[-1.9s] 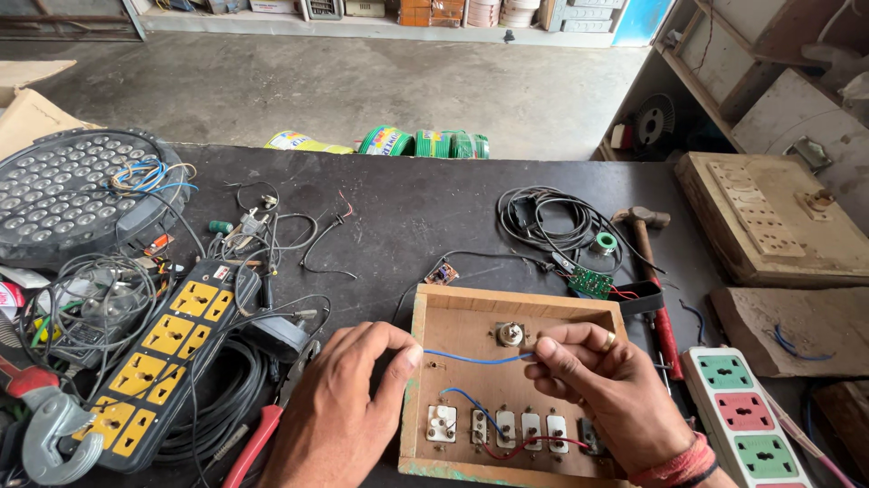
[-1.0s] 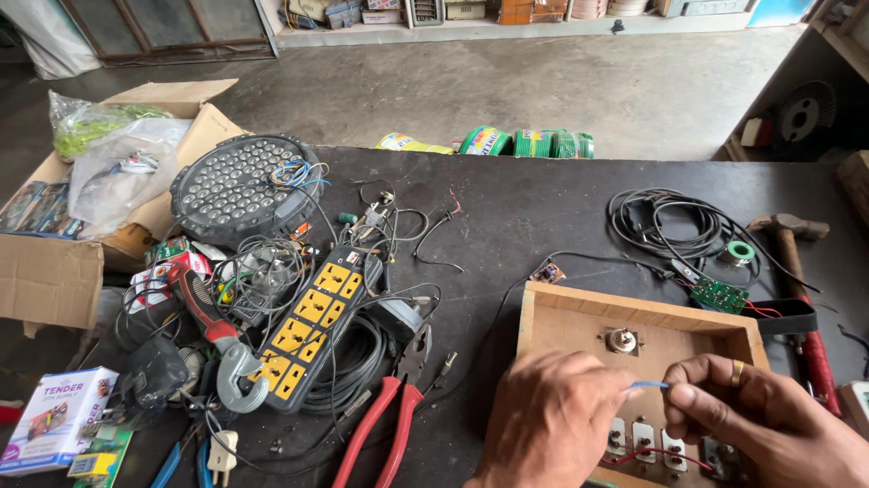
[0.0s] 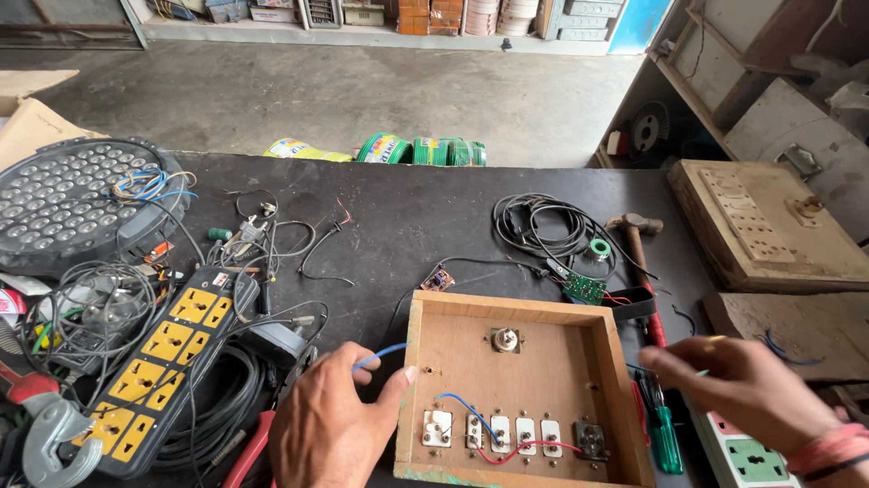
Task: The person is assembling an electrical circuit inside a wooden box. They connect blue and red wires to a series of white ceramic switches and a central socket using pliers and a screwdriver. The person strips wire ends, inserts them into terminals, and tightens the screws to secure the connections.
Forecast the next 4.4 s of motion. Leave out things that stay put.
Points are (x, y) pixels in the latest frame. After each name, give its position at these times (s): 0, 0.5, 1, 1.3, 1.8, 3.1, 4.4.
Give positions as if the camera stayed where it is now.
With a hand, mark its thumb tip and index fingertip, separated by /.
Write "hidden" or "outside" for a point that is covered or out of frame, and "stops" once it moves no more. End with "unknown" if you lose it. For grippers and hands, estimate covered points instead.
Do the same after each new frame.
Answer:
short blue wire: (372, 358) (388, 384) (324, 326) (181, 340) (307, 370) (419, 350) (464, 372)
wooden switch box: (516, 390) (516, 401) (505, 321) (403, 330) (459, 378) (501, 414) (501, 414)
blue-handled wire stripper: hidden hidden hidden (590, 320) (590, 320) (598, 325) (676, 377)
green circuit board with black casing and cable: (587, 290) (587, 290) (587, 290) (587, 290) (587, 290) (590, 293) (644, 337)
left hand: (411, 372)/(367, 359) (422, 415)/(394, 399) (377, 330)/(351, 311) (237, 353)/(219, 338) (352, 390)/(337, 376) (403, 361)/(435, 391) (456, 385)/(485, 389)
right hand: (662, 365)/(668, 371) (597, 385)/(616, 372) (660, 288)/(626, 260) (740, 272)/(706, 252) (623, 345)/(625, 342) (595, 335)/(607, 314) (699, 338)/(747, 377)

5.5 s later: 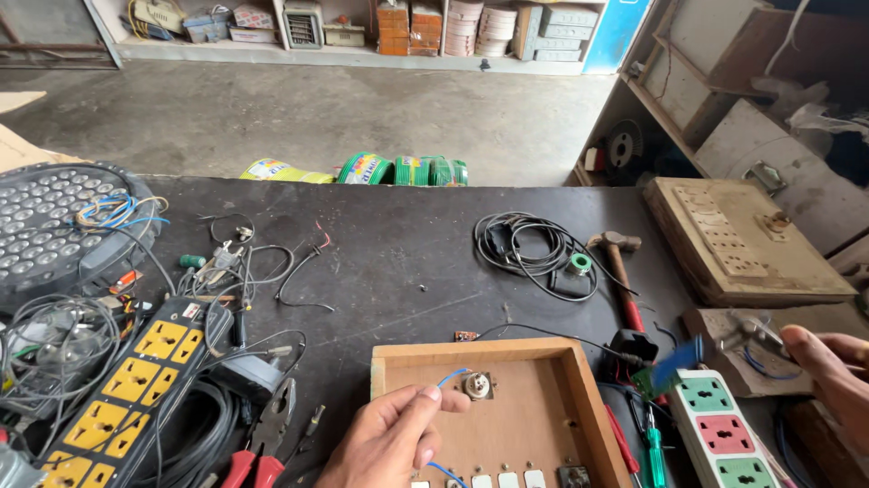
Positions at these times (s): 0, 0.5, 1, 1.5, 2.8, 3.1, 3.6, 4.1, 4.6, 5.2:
short blue wire: (443, 382) (443, 392) (446, 386) (442, 375) hidden hidden hidden (491, 399) (438, 414) (397, 409)
blue-handled wire stripper: (726, 346) (714, 281) (534, 427) (524, 399) (483, 405) (485, 402) (498, 393) (525, 366) (586, 357) (634, 418)
left hand: (432, 393)/(461, 411) (434, 401)/(453, 389) (438, 391)/(445, 401) (435, 381)/(434, 390) (459, 382)/(463, 394) (466, 383)/(470, 395) (477, 378)/(484, 391) (516, 378)/(514, 386) (470, 394)/(477, 402) (434, 383)/(432, 392)
right hand: (785, 327)/(789, 345) (786, 313)/(742, 313) (555, 422)/(547, 418) (517, 421)/(515, 369) (482, 416)/(489, 365) (481, 413)/(497, 387) (498, 397)/(516, 380) (547, 373)/(554, 354) (578, 346)/(593, 346) (614, 372)/(631, 366)

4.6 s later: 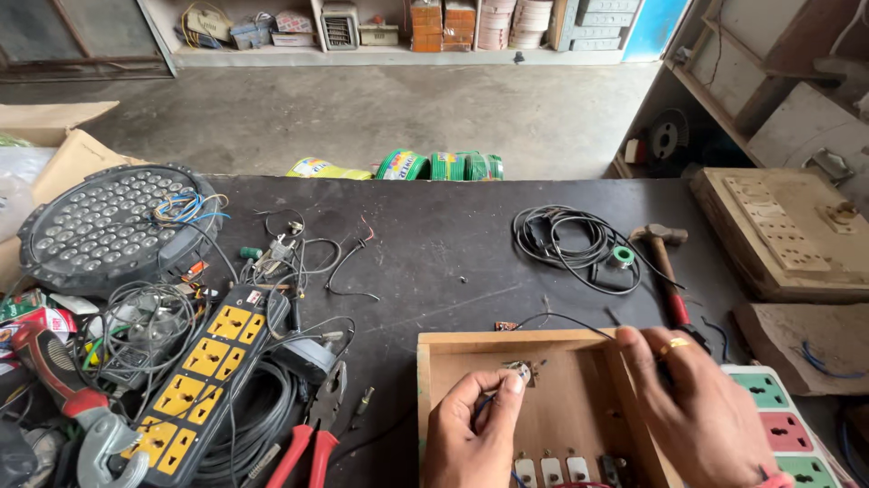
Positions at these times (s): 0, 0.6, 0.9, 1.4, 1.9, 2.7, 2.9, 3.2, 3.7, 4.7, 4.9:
short blue wire: (485, 401) (447, 394) (440, 402) (427, 400) (412, 460) (432, 472) (432, 476) (432, 472) (438, 472) (449, 472) (445, 470)
blue-handled wire stripper: (638, 346) (688, 412) (699, 421) stops
left hand: (517, 384)/(524, 392) (483, 370)/(480, 379) (478, 378)/(465, 386) (466, 379)/(451, 388) (452, 455)/(445, 450) (460, 478)/(452, 478) (454, 485)/(445, 472) outside/(447, 476) outside/(451, 477) outside/(457, 487) outside/(457, 467)
right hand: (627, 340)/(643, 341) (665, 369)/(683, 364) (580, 393)/(554, 357) (599, 349)/(607, 341) outside/(483, 470) outside outside outside/(485, 485) outside/(483, 482) (503, 480)/(494, 459) outside/(481, 467)

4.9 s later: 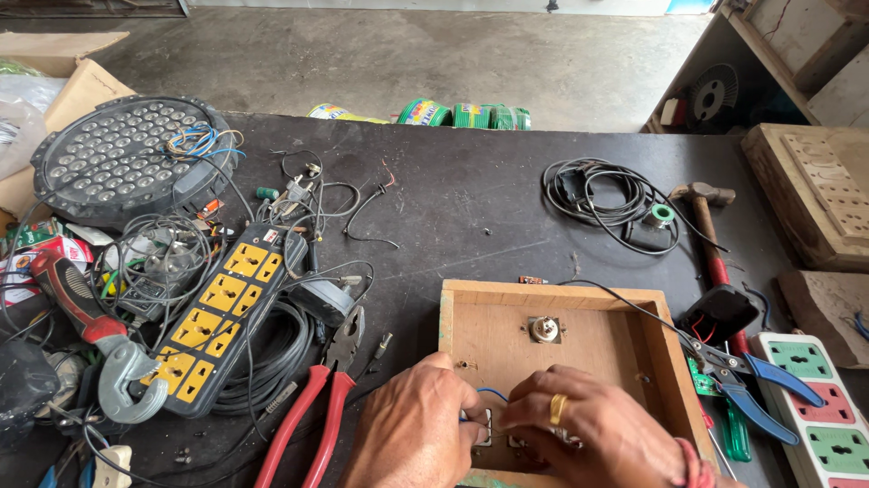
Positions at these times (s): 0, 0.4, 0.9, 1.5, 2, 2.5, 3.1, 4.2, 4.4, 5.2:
right hand: (526, 445)/(501, 418) (511, 448)/(501, 430) (519, 431)/(512, 416) (493, 435)/(500, 419) (518, 440)/(508, 422) (495, 440)/(500, 422) (512, 449)/(485, 419) (502, 448)/(498, 426) (493, 432)/(504, 414) (498, 440)/(516, 428)

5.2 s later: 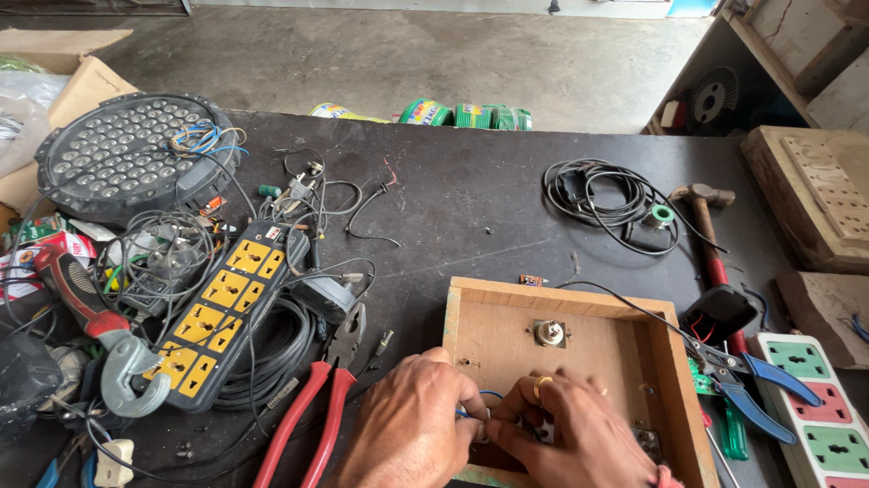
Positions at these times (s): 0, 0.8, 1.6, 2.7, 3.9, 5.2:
red-handled pliers: (333, 375) (326, 375) (317, 337) (713, 397) (592, 403) (598, 406)
left hand: (474, 433)/(474, 413) (480, 416)/(469, 409) (485, 419)/(478, 414) (481, 439)/(475, 444) stops
right hand: (498, 438)/(516, 427) (327, 456)/(297, 413) (307, 334)/(323, 290) (737, 439)/(719, 387) (684, 424)/(642, 393) (687, 420)/(646, 391)

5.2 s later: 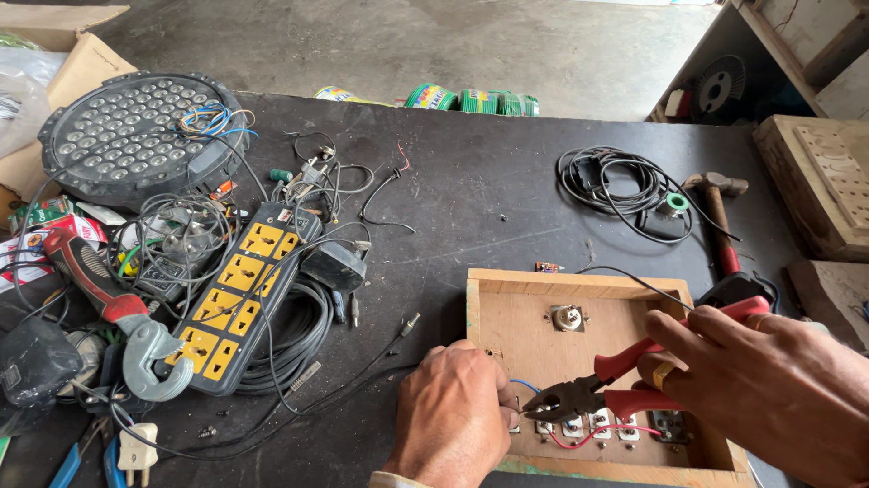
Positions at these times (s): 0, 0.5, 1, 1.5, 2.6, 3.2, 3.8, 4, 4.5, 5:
short blue wire: hidden hidden hidden hidden hidden hidden hidden hidden (479, 403) (518, 367)
red-handled pliers: (614, 384) (618, 410) (633, 398) (620, 383) (622, 388) (613, 407) (608, 404) (619, 431) hidden hidden
left hand: (508, 418)/(503, 418) (513, 419)/(505, 410) (510, 411)/(502, 413) (512, 409)/(504, 413) (508, 409)/(500, 413) (508, 410)/(500, 409) (506, 410)/(502, 410) (508, 408)/(502, 409) (488, 405)/(504, 392) (518, 349)/(520, 326)
right hand: (704, 396)/(663, 369) (671, 438)/(691, 431) (694, 404)/(701, 382) (694, 409)/(688, 380) (699, 423)/(687, 380) (687, 435)/(675, 390) (680, 430)/(678, 391) (659, 446)/(686, 445) (664, 445)/(669, 416) (629, 419)/(633, 391)

